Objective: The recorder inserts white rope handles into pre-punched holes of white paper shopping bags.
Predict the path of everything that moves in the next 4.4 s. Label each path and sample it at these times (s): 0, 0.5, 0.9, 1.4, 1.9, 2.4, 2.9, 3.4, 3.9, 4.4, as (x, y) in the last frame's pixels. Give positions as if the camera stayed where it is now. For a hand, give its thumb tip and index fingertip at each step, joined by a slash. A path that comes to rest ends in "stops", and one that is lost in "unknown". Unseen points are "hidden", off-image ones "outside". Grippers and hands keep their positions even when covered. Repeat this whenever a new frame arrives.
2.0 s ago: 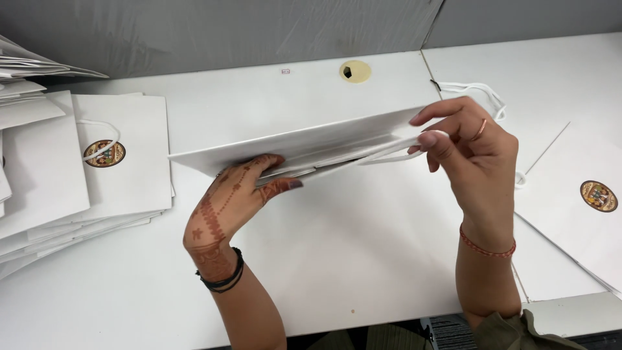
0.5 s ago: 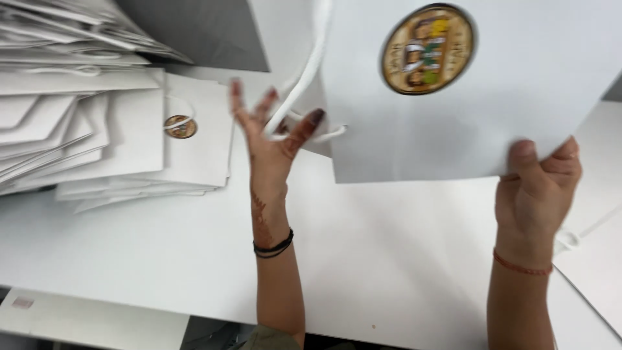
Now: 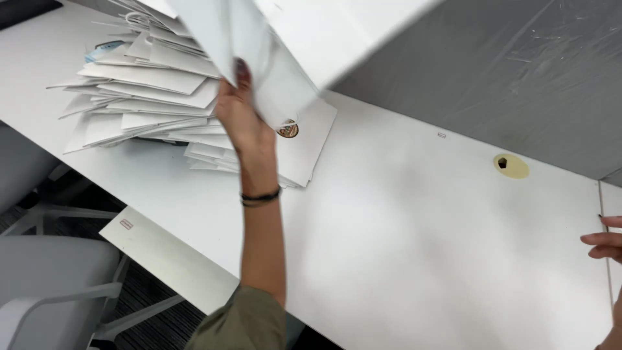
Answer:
white paper bag with logo: (296, 44) outside outside (206, 2) hidden hidden hidden hidden hidden hidden
white paper bag with logo: outside outside outside outside outside outside outside outside outside (578, 248)
left hand: (229, 77)/(233, 59) (180, 16)/(180, 30) outside (328, 52)/(310, 6) (424, 265)/(434, 238) (429, 268)/(439, 240) (426, 268)/(435, 240) (423, 266)/(432, 240) (420, 234)/(436, 221) (405, 257)/(432, 220)

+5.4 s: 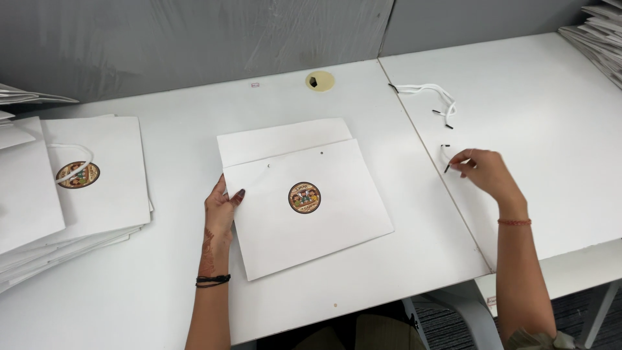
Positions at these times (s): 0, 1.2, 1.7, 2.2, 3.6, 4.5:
white paper bag with logo: (303, 197) (303, 183) (296, 185) (295, 184) (294, 189) (288, 187)
white rope handle with black tips: (449, 158) (345, 169) (339, 171) (339, 169) (327, 174) (325, 173)
left hand: (242, 195)/(229, 172) (277, 189)/(260, 159) (256, 176)/(262, 172) (269, 178)/(259, 173) (261, 166)/(258, 181) (256, 183)/(264, 169)
right hand: (456, 164)/(455, 163) (290, 177)/(287, 174) (285, 183)/(282, 180) (284, 183)/(282, 180) (275, 177)/(273, 175) (268, 179)/(271, 168)

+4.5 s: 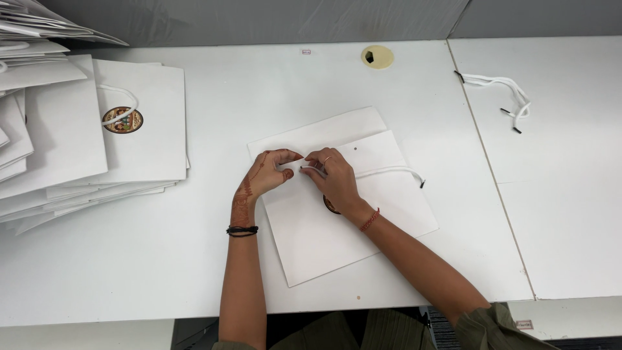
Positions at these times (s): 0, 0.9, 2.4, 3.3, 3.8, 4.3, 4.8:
white paper bag with logo: (337, 197) (342, 198) (348, 197) (346, 199) (330, 194) (312, 188) (309, 191)
white rope handle with black tips: (367, 174) (380, 176) (389, 181) (387, 186) (320, 178) (356, 165) (363, 183)
left hand: (291, 172)/(300, 158) (307, 174)/(306, 159) (306, 172)/(306, 176) (300, 161)/(303, 162) (280, 155)/(285, 160) (261, 156)/(264, 153) (261, 157)/(262, 157)
right hand: (304, 170)/(309, 159) (317, 157)/(316, 153) (323, 146)/(329, 150) (320, 178)/(320, 178) (325, 183)/(331, 186) (428, 174)/(423, 175) (489, 207)/(443, 202)

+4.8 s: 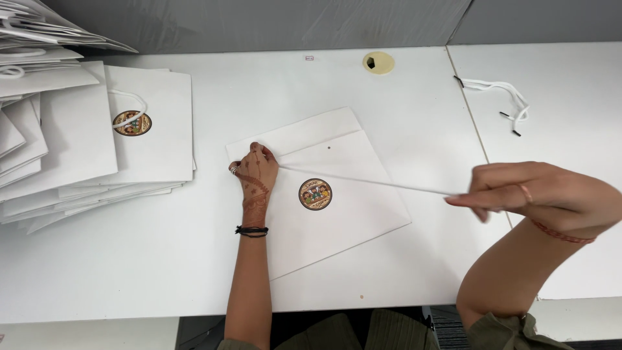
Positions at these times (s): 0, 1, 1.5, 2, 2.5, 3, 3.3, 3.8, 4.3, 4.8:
white paper bag with logo: (315, 192) (326, 195) (327, 195) (324, 195) (323, 198) (323, 203) stops
white rope handle with black tips: (369, 182) (358, 198) (359, 199) (358, 199) (357, 200) (354, 203) (353, 204) (346, 202) stops
left hand: (268, 157)/(269, 157) (336, 165)/(327, 149) (334, 166)/(333, 156) (339, 159)/(338, 151) (340, 159)/(337, 157) (340, 154)/(339, 155) (336, 155)/(340, 156) (331, 151)/(336, 143) (327, 154)/(332, 149) (298, 156)/(289, 160)
right hand: (496, 205)/(449, 200) (357, 155)/(348, 150) (354, 156)/(354, 158) (352, 158)/(351, 151) (350, 157)/(350, 151) (349, 160)/(351, 153) (348, 160)/(348, 151) (349, 158)/(347, 154) (359, 155)/(354, 152) (501, 138)/(504, 128)

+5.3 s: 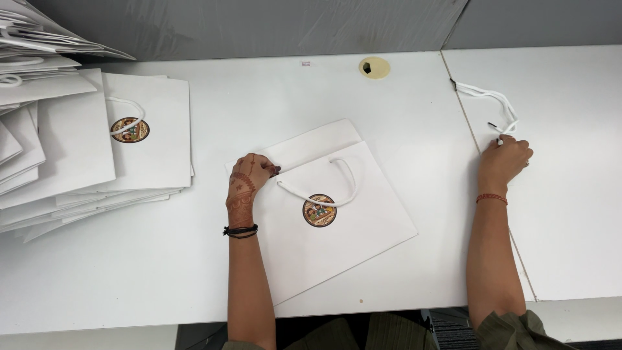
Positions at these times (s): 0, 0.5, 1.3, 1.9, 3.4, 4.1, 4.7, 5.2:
white paper bag with logo: (319, 208) (319, 209) (303, 124) (297, 143) (298, 149) (318, 165) (315, 168) (299, 174)
white rope handle with black tips: (337, 204) (337, 204) (330, 170) (323, 208) (307, 212) (321, 231) hidden hidden
white rope handle with black tips: (500, 97) (499, 98) (592, 166) (513, 268) (356, 235) (353, 246) (318, 267) (301, 276)
left hand: (280, 168)/(273, 173) (287, 201)/(274, 178) (266, 163)/(266, 150) (273, 185)/(270, 173) (262, 165)/(259, 165) (261, 199)/(260, 197) (259, 210)/(265, 202) (248, 235)/(263, 213)
right hand: (496, 146)/(502, 139) (498, 147)/(497, 149) outside (435, 172)/(438, 168) (325, 198)/(331, 193) (310, 184)/(301, 174) (283, 201)/(284, 196) (274, 215)/(278, 200)

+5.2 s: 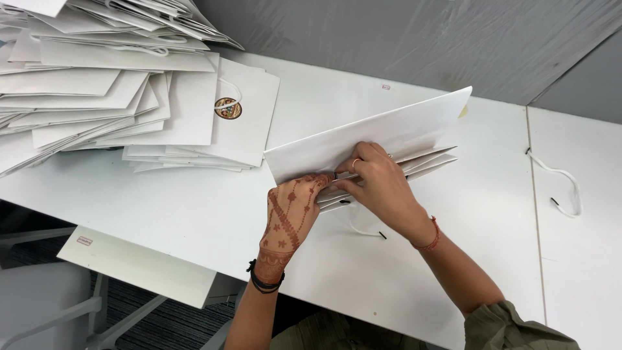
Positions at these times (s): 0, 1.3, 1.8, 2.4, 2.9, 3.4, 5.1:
white paper bag with logo: (367, 154) (334, 160) (311, 145) (284, 125) (293, 136) (300, 144) (302, 151)
white rope handle with black tips: hidden hidden (339, 196) (313, 174) (320, 185) (305, 196) (316, 197)
white rope handle with black tips: (352, 220) (306, 199) (327, 228) (388, 240) (331, 252) (282, 210) hidden
left hand: (311, 193)/(328, 178) (281, 191)/(289, 178) (264, 187)/(279, 167) (241, 162)/(253, 148) (246, 171)/(259, 157) (249, 175)/(259, 169) (251, 175)/(250, 175)
right hand: (337, 182)/(343, 171) (308, 208)/(314, 207) (341, 249)/(343, 254) (547, 316)/(545, 310) (438, 323)/(416, 295) (289, 161)/(266, 164) unknown

